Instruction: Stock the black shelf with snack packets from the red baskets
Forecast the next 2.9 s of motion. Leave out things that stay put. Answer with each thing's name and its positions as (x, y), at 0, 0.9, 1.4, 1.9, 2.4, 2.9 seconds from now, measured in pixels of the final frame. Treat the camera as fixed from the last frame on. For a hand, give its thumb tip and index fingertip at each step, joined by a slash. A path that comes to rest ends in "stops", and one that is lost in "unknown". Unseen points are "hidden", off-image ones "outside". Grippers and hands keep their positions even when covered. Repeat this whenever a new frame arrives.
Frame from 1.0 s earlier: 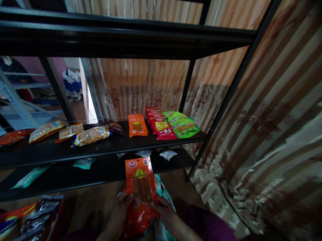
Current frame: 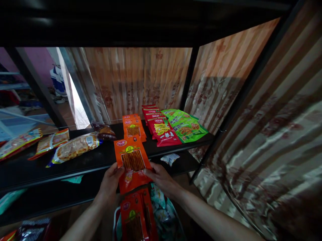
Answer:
orange snack stick packet: (133, 163) (132, 128) (134, 131) stops
left hand: (128, 165)/(128, 162) (126, 131)/(125, 127) (127, 135)/(126, 132) stops
right hand: (142, 170)/(138, 169) (141, 135)/(139, 132) (142, 137)/(142, 134) (143, 138)/(142, 134) (144, 139)/(143, 134) (140, 135)/(141, 130)

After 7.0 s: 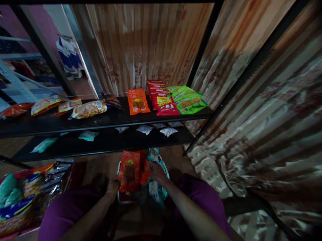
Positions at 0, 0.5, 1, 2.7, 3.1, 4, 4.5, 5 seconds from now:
orange snack stick packet: (130, 171) (139, 158) (139, 176) (137, 157) (137, 157) (141, 153) (143, 151) (141, 149)
right hand: (149, 168)/(146, 165) (148, 154)/(147, 151) (142, 164)/(142, 164) (146, 152)/(145, 151) (145, 151)/(144, 151) (148, 149)/(148, 148) (150, 147)/(150, 146) (149, 149)/(147, 147)

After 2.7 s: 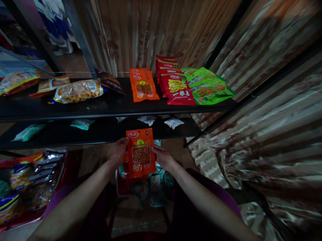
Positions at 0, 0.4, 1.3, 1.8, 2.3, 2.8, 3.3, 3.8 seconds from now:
orange snack stick packet: (141, 153) (140, 154) (145, 150) (148, 146) (146, 144) (142, 141) (142, 142) (147, 147)
right hand: (152, 149)/(149, 146) (151, 148)/(149, 146) (154, 144)/(153, 143) (156, 142)/(156, 140) (155, 145)/(153, 142) (152, 157)/(150, 151) (152, 155)/(150, 150) (158, 144)/(156, 143)

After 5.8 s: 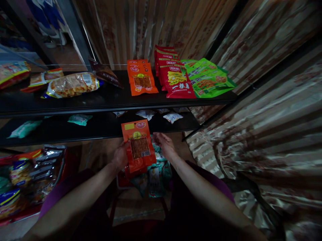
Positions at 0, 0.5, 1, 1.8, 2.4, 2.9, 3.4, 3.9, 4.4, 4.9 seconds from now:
orange snack stick packet: (139, 146) (143, 152) (143, 150) (142, 142) (136, 137) (137, 137) (145, 138) (145, 137) (143, 144) (142, 151)
right hand: (157, 134)/(154, 134) (156, 134)/(154, 134) (155, 134)/(152, 134) (153, 135)/(152, 135) (151, 144)/(150, 141) (147, 146)/(146, 136) (151, 147)/(150, 142) (150, 145)/(149, 141) (150, 151)/(147, 146) (152, 162)/(147, 157)

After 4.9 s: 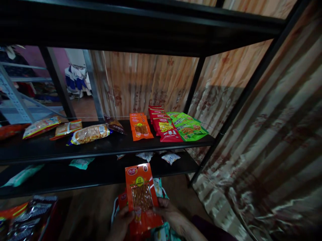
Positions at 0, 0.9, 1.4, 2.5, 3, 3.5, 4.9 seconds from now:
orange snack stick packet: (142, 198) (142, 141) (141, 126) (140, 130) stops
left hand: (137, 210)/(137, 210) (139, 150)/(139, 146) (139, 130)/(138, 128) (135, 136)/(133, 130) (135, 135)/(136, 133) (136, 136)/(135, 133) unknown
right hand: (152, 211)/(148, 206) (152, 147)/(152, 150) (150, 129)/(148, 129) (150, 135)/(150, 129) (149, 137)/(147, 132) (147, 136)/(145, 131) (150, 229)/(149, 220)

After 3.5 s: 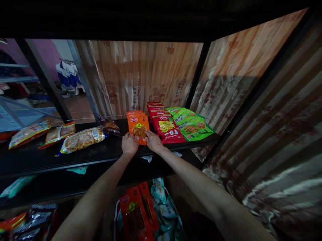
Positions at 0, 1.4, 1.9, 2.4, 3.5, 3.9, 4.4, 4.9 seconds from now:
orange snack stick packet: (134, 217) hidden (129, 227) (146, 204) (148, 197) (147, 199) (148, 197) (149, 194)
right hand: (146, 137)/(144, 131) outside/(152, 230) outside/(158, 235) (156, 195)/(157, 193) (155, 184)/(155, 183) (156, 184)/(156, 184) (157, 182)/(157, 181) (158, 180)/(158, 180)

